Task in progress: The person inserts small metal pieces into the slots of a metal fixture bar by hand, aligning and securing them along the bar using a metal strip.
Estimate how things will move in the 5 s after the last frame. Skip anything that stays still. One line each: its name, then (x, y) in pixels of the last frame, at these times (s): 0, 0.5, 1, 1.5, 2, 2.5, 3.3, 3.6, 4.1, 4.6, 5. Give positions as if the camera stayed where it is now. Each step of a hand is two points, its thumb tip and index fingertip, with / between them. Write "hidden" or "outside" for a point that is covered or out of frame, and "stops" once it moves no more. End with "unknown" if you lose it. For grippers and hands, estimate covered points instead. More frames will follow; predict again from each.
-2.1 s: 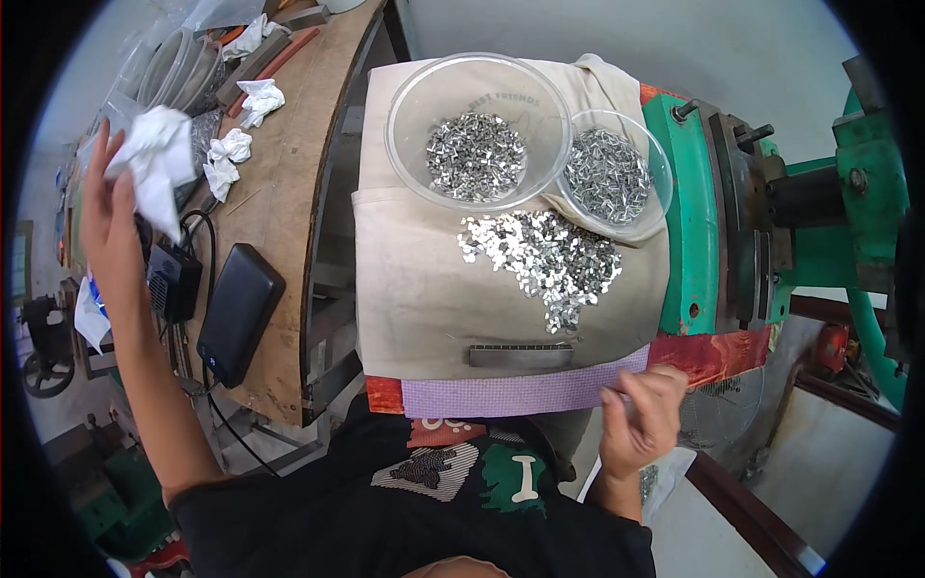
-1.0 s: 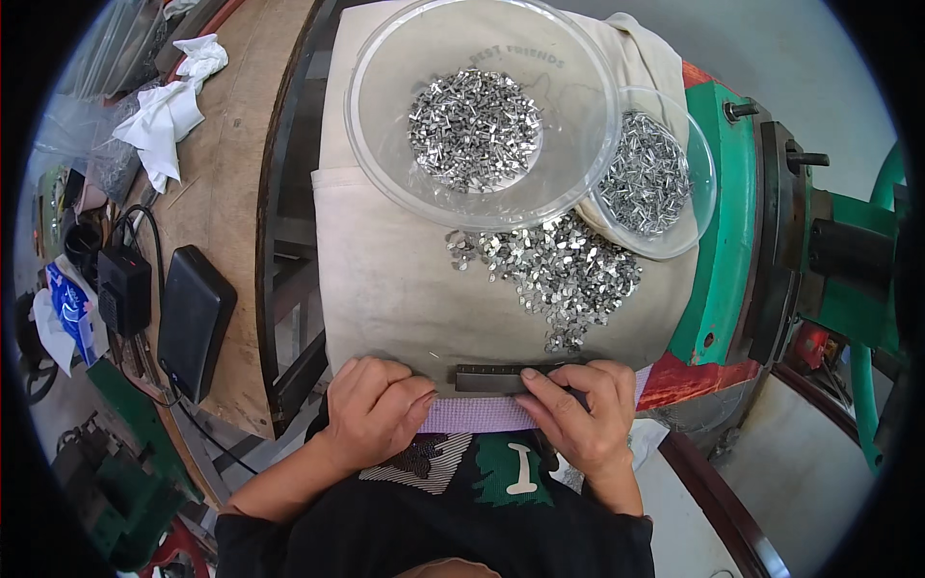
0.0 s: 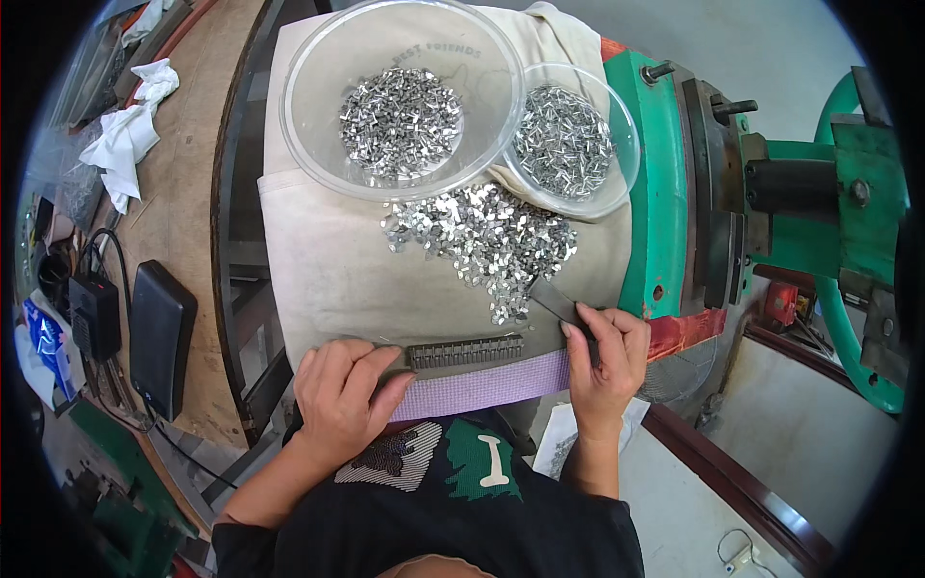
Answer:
slotted metal fixture bar: (464, 351) (466, 351) (443, 367) stops
small silver metal piece: hidden hidden hidden hidden hidden hidden hidden (538, 347) (555, 326) (535, 331) (534, 328)
left hand: (403, 381)/(391, 354) (405, 374)/(395, 351) (389, 387)/(375, 367) (393, 391)/(377, 370) (392, 396)/(381, 377) (393, 398)/(382, 379) (393, 395)/(383, 376) stops
right hand: (565, 330)/(582, 311) (525, 358)/(528, 340) (512, 367)/(510, 351) (529, 349)/(535, 337) (514, 381)/(523, 369) (507, 384)/(508, 374) (508, 381)/(504, 375) (535, 358)/(543, 348) (556, 341)/(560, 330) (539, 344)/(547, 334) (538, 343)/(548, 333)

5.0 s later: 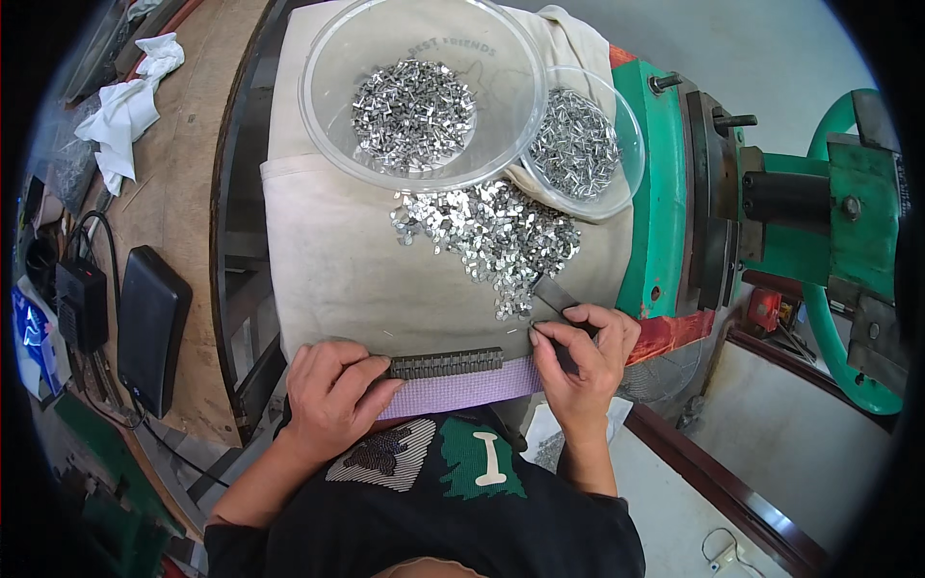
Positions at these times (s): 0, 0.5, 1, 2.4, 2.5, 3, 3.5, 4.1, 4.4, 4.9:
right hand: (535, 340)/(547, 330) (540, 346)/(551, 336) (545, 342)/(551, 332) (512, 378)/(505, 363) (511, 379)/(508, 365) (506, 375)/(505, 365) (511, 383)/(507, 367) (512, 380)/(507, 365) (543, 366)/(548, 356) (518, 342)/(522, 331)

